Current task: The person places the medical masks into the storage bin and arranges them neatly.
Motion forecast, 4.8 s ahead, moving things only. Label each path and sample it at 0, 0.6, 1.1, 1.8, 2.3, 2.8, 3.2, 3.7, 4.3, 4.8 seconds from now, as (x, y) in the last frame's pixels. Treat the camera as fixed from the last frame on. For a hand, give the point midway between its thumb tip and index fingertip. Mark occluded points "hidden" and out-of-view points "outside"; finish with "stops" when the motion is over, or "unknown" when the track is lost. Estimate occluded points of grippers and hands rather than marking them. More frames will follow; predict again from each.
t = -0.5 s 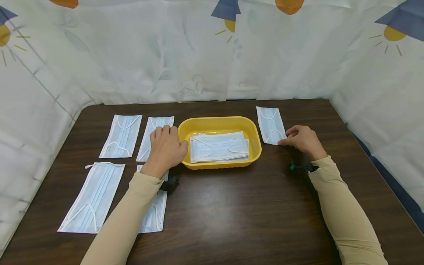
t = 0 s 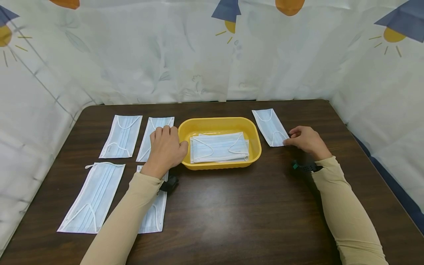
right hand: (283, 139) (280, 143) (280, 142) (279, 144) (285, 138) (286, 133) (287, 133) (284, 127) (286, 125) (287, 125)

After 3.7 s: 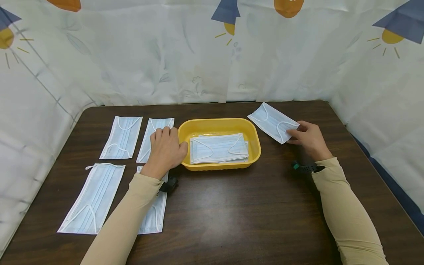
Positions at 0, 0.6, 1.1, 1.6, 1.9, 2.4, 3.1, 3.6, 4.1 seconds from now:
light blue medical mask: (274, 123) (275, 124) (274, 124) (274, 124) (274, 124) (275, 123) (276, 121) (278, 118) (279, 115)
right hand: (283, 128) (285, 126) (287, 126) (288, 125) (288, 126) (290, 125) (293, 122) (295, 119) (297, 116)

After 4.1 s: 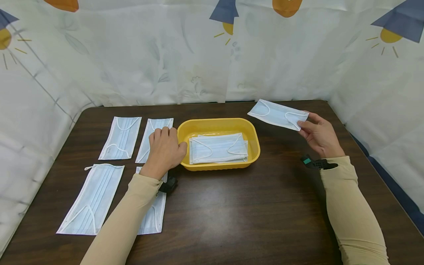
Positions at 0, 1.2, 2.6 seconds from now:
light blue medical mask: (278, 115) (273, 114) (253, 124)
right hand: (296, 116) (291, 114) (273, 119)

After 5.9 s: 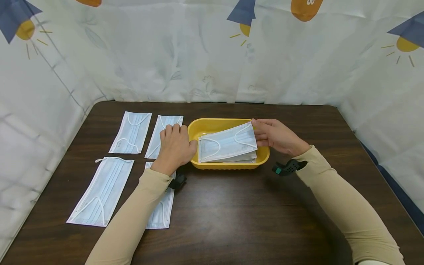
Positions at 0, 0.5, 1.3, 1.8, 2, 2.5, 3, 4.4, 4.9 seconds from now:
right hand: (244, 123) (247, 123) (256, 119) (261, 118) (258, 121) (251, 127) (249, 129) (259, 137) (259, 138)

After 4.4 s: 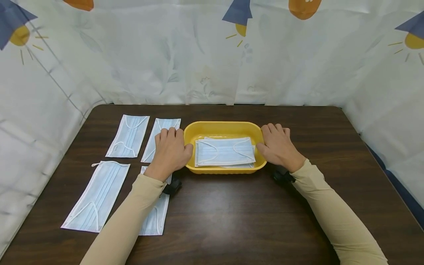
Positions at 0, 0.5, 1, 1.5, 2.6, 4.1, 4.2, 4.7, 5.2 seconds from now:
light blue medical mask: (156, 205) (156, 205) (156, 205) (156, 205) (156, 205) (152, 203) (154, 205) (158, 208) (169, 208)
left hand: (176, 144) (176, 145) (179, 142) (168, 141) (148, 159) (153, 173) stops

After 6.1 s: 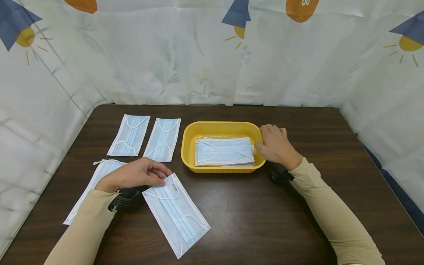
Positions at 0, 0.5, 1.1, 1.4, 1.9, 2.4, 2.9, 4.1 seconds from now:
light blue medical mask: (176, 213) (180, 211) (188, 205) (190, 197) (193, 196) (195, 189) (196, 182) (197, 157)
left hand: (159, 182) (159, 183) (162, 180) (164, 175) (166, 174) (166, 169) (165, 164) (162, 146)

